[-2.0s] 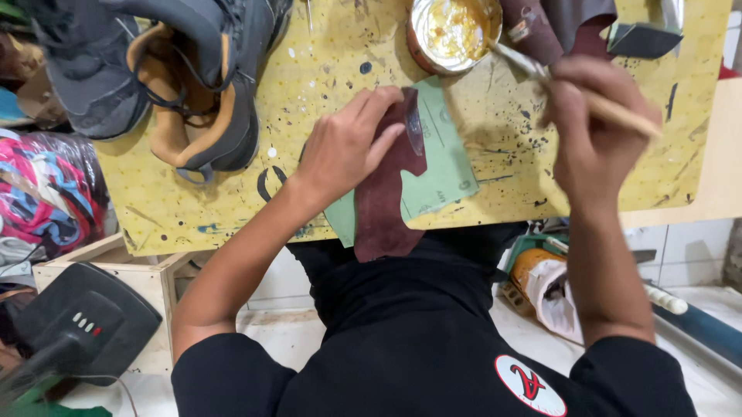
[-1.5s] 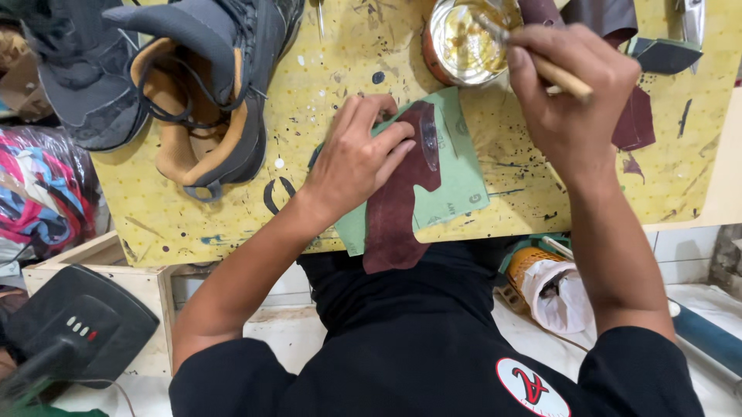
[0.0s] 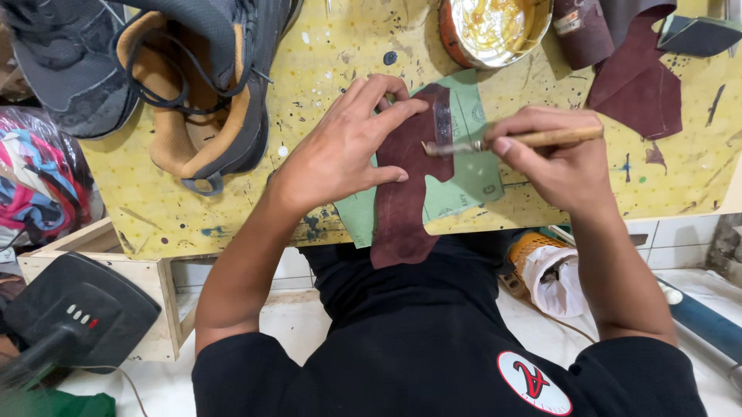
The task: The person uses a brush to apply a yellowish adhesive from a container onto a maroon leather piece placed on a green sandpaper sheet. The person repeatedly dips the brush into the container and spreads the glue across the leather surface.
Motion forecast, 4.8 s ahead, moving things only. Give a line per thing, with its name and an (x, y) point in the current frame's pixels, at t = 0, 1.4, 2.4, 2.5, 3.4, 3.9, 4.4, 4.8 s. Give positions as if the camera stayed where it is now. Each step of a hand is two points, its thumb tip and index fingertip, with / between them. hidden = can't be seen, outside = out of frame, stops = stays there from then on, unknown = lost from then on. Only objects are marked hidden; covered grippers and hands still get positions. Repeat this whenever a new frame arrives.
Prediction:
wooden-handled glue brush: (516, 141) (543, 165) (487, 201) (478, 214) (538, 156) (531, 160) (515, 166) (535, 177)
left hand: (403, 179)/(423, 109) (405, 180)/(422, 107) (398, 195)/(422, 108) stops
right hand: (490, 140)/(484, 135) (519, 162)/(511, 163) (469, 198)/(468, 193) (457, 212)/(455, 207) (513, 144)/(515, 138) (508, 144)/(504, 151) (489, 157)/(486, 157) (511, 168)/(508, 167)

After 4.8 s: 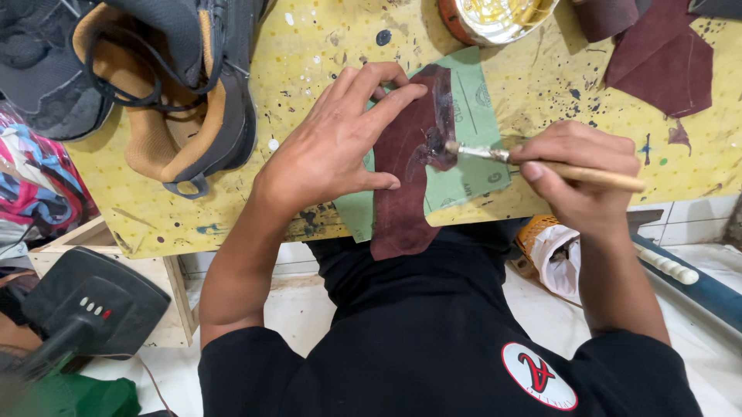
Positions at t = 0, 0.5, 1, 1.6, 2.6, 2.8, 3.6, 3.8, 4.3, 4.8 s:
wooden-handled glue brush: (545, 167) (549, 174) (522, 170) (550, 170) (547, 169) (546, 171) (535, 149) (543, 181) (513, 192) (518, 182)
right hand: (519, 158)/(515, 156) (522, 162)/(517, 168) (495, 168)/(491, 162) (520, 162)/(515, 162) (518, 167)/(511, 164) (516, 172)/(507, 171) (510, 147)/(506, 140) (514, 166)/(510, 172) (497, 189)/(489, 195) (501, 171)/(491, 180)

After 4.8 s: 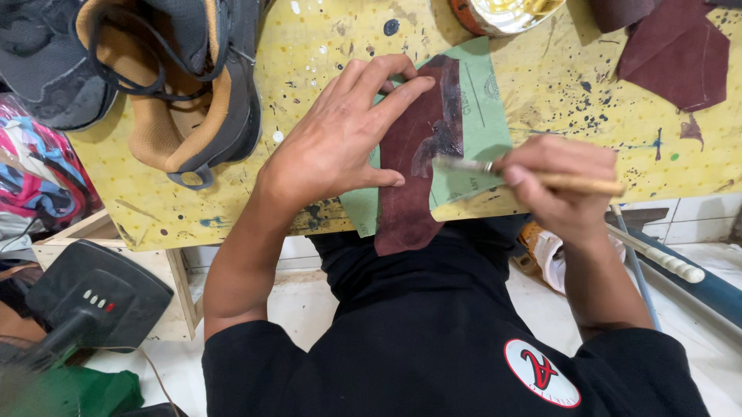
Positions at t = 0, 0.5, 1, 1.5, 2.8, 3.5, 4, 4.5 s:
wooden-handled glue brush: (527, 176) (506, 181) (516, 175) (561, 170) (568, 129) (623, 5) outside (667, 23)
long curved maroon leather piece: (408, 158) (408, 156) (408, 157) (408, 157) (394, 136) (391, 141) (376, 127) (375, 127)
left hand: (402, 185)/(426, 84) (402, 186)/(425, 82) (403, 186)/(427, 83) (401, 186)/(427, 85) (370, 66)/(389, 1) (381, 133)/(376, 82) (378, 102)/(373, 93) (368, 127)/(366, 105)
right hand: (510, 165)/(499, 174) (484, 177)/(477, 178) (488, 176)/(483, 167) (533, 160)/(525, 160) (540, 147)/(540, 121) outside outside outside/(667, 11)

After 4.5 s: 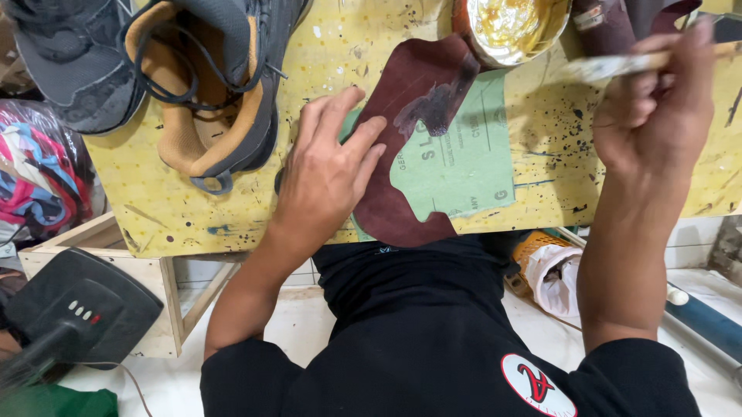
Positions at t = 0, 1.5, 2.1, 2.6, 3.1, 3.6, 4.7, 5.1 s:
wooden-handled glue brush: (649, 60) (456, 172) (475, 159) (486, 149) (482, 162) (476, 168) (475, 163) (483, 172)
left hand: (381, 141)/(380, 121) (376, 196)/(376, 119) (372, 222)/(374, 120) stops
right hand: (704, 27)/(648, 50) (437, 175)/(431, 167) (451, 155)/(446, 150) (464, 145)/(464, 134) (461, 157)/(456, 149) (456, 162)/(451, 158) (451, 157)/(447, 152) (458, 163)/(452, 162)

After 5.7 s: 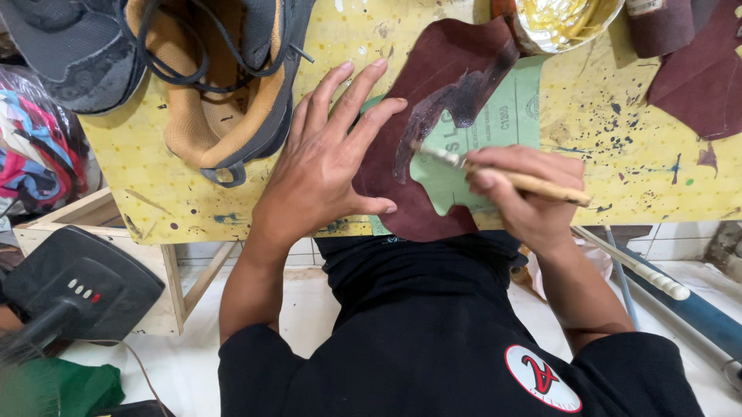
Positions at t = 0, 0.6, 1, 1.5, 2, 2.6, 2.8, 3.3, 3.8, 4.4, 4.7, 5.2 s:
wooden-handled glue brush: (501, 174) (501, 186) (497, 187) (508, 147) (484, 176) (513, 153) (501, 169) (482, 166) (502, 170) (504, 173) (477, 195) (483, 182)
right hand: (475, 174)/(472, 162) (476, 182)/(467, 175) (470, 186)/(463, 181) (481, 138)/(472, 130) (448, 175)/(439, 170) (488, 139)/(477, 140) (473, 167)/(465, 164) (456, 168)/(445, 167) (468, 175)/(458, 182) (470, 179)/(458, 185) (443, 200)/(442, 205) (453, 194)/(444, 181)

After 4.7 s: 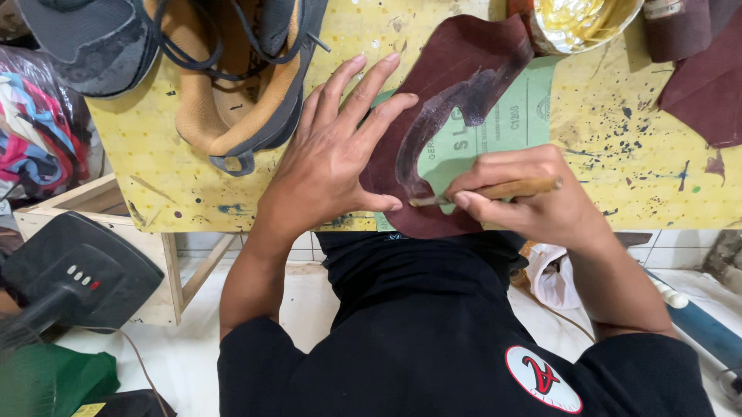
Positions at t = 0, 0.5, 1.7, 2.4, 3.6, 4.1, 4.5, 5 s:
wooden-handled glue brush: (486, 192) (493, 179) (671, 29) (691, 28) (496, 183) (486, 178) (493, 195) (481, 179)
long curved maroon leather piece: (407, 124) (409, 124) (412, 118) (397, 116) (391, 112) stops
left hand: (395, 215)/(413, 103) (396, 213)/(414, 102) (371, 111)/(380, 74) (353, 107)/(377, 103) (408, 203)/(381, 130) (407, 204)/(382, 129) (407, 210)/(382, 127) (407, 224)/(382, 127)
right hand: (452, 197)/(450, 202) (462, 190)/(453, 178) outside/(626, 15) (695, 50)/(704, 25) (465, 174)/(464, 173) (460, 184)/(456, 174) (461, 189)/(461, 194) (456, 183)/(453, 185)

